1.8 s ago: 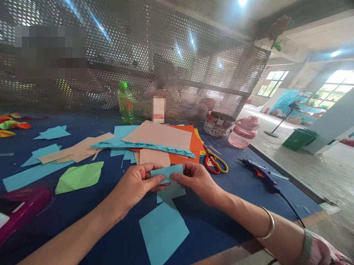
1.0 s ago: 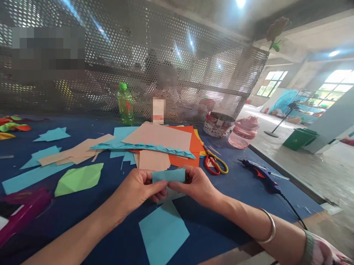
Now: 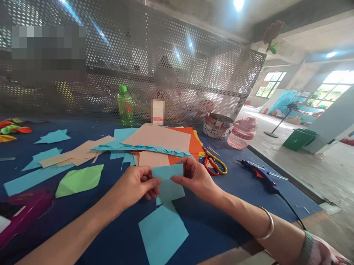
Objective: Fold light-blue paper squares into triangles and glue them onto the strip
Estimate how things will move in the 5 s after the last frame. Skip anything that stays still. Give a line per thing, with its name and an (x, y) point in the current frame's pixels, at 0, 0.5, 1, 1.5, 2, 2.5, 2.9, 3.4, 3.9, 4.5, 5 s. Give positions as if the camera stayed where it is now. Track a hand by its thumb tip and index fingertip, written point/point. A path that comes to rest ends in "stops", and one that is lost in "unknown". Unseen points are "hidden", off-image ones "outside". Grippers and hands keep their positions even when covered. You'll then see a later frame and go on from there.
small light-blue paper square: (168, 173) (166, 170) (161, 175) (166, 170) (168, 169) (163, 181) (161, 192) (163, 174) (162, 170) stops
left hand: (170, 182)/(158, 187) (167, 178)/(152, 183) (171, 183)/(161, 190) (164, 179)/(152, 186) (161, 166)/(154, 173) (165, 176)/(161, 176) (163, 185)/(166, 170) (165, 171)/(166, 174) (166, 180)/(165, 170) (170, 187)/(172, 176) (170, 186)/(171, 176)
right hand: (171, 179)/(177, 168) (173, 175)/(177, 164) (168, 183)/(173, 171) (175, 174)/(178, 166) (179, 172)/(178, 162) (177, 176)/(173, 167) (171, 191)/(155, 182) (173, 185)/(166, 191) (167, 186)/(168, 184) (170, 180)/(175, 181) (169, 181)/(175, 184)

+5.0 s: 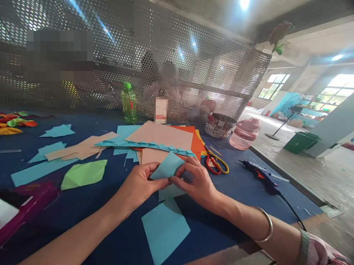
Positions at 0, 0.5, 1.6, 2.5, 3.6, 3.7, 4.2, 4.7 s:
left hand: (173, 182)/(174, 172) (172, 183)/(174, 174) (176, 182)/(170, 176) (168, 173)/(161, 165) (170, 169)/(170, 166) (170, 169)/(170, 167) stops
right hand: (172, 178)/(178, 180) (169, 181)/(179, 155) (169, 181)/(175, 158) (174, 178)/(176, 159) (177, 178)/(166, 175) (174, 182)/(166, 180) (171, 190)/(167, 186) (172, 178)/(175, 179)

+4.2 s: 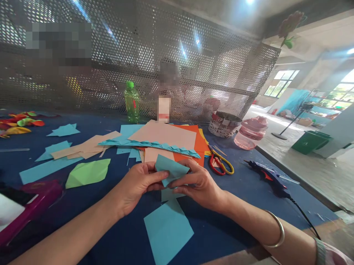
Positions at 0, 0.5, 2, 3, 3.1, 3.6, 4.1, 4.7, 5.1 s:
left hand: (172, 171)/(171, 171) (174, 171)/(172, 169) (178, 177)/(176, 172) (181, 182)/(175, 174) (181, 181)/(175, 174) (179, 178)/(173, 171) (178, 174)/(172, 168) (174, 171)/(172, 165) (175, 171)/(172, 166)
right hand: (173, 191)/(169, 187) (175, 178)/(178, 180) (173, 179)/(181, 180) (175, 179)/(180, 181) (175, 178)/(180, 181) (174, 180)/(179, 176) (174, 180)/(182, 166) (176, 178)/(180, 167) (176, 176)/(179, 169)

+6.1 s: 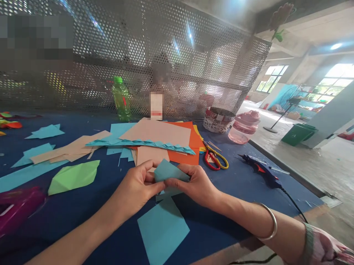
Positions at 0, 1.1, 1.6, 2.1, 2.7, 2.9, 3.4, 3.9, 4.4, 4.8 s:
small light-blue paper square: (169, 172) (169, 175) (171, 173) (172, 168) (170, 169) (169, 171) (166, 162) (171, 159) (166, 162) (166, 163)
left hand: (172, 186)/(169, 168) (172, 193)/(171, 182) (175, 189)/(171, 188) (171, 172)/(172, 186) (177, 186)/(172, 192) (176, 191)/(169, 196) (173, 180)/(166, 188) (165, 167)/(161, 161) (168, 176)/(165, 181) (169, 177)/(164, 181)
right hand: (166, 182)/(177, 185) (170, 179)/(176, 183) (171, 176)/(178, 181) (172, 172)/(181, 177) (171, 173)/(176, 176) (171, 175)/(175, 177) (168, 176)/(168, 177) (173, 170)/(173, 169) (169, 173)/(174, 179) (166, 176)/(174, 180)

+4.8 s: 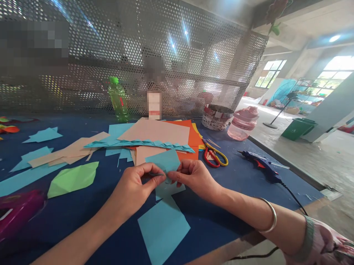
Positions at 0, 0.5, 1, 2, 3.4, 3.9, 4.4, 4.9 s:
left hand: (168, 176)/(164, 180) (167, 174)/(165, 179) (166, 173)/(164, 179) (164, 175)/(159, 162) (168, 173)/(164, 175) (173, 176)/(172, 183) (176, 179)/(174, 187) (175, 184)/(172, 193)
right hand: (165, 175)/(173, 179) (165, 174)/(172, 178) (166, 176)/(172, 177) (163, 186)/(167, 179) (169, 172)/(171, 171) (169, 172)/(175, 176) (170, 173)/(176, 177) (170, 175)/(177, 179)

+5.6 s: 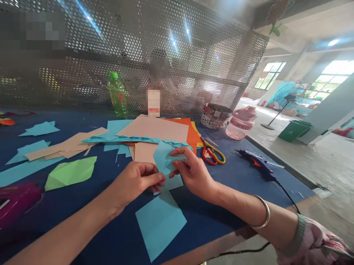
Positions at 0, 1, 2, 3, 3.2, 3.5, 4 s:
small light-blue paper square: (165, 159) (164, 161) (166, 162) (167, 164) (167, 164) (166, 167) (166, 164)
left hand: (169, 178)/(164, 185) (161, 159)/(158, 161) (171, 174)/(167, 165) (172, 176)/(167, 163) (172, 176)/(167, 168) (164, 178)/(163, 171) (158, 168)/(153, 162)
right hand: (174, 162)/(172, 156) (164, 179)/(161, 176) (167, 171)/(177, 174) (166, 173)/(173, 161) (167, 173)/(174, 160) (166, 175)/(173, 162) (169, 173)/(172, 159)

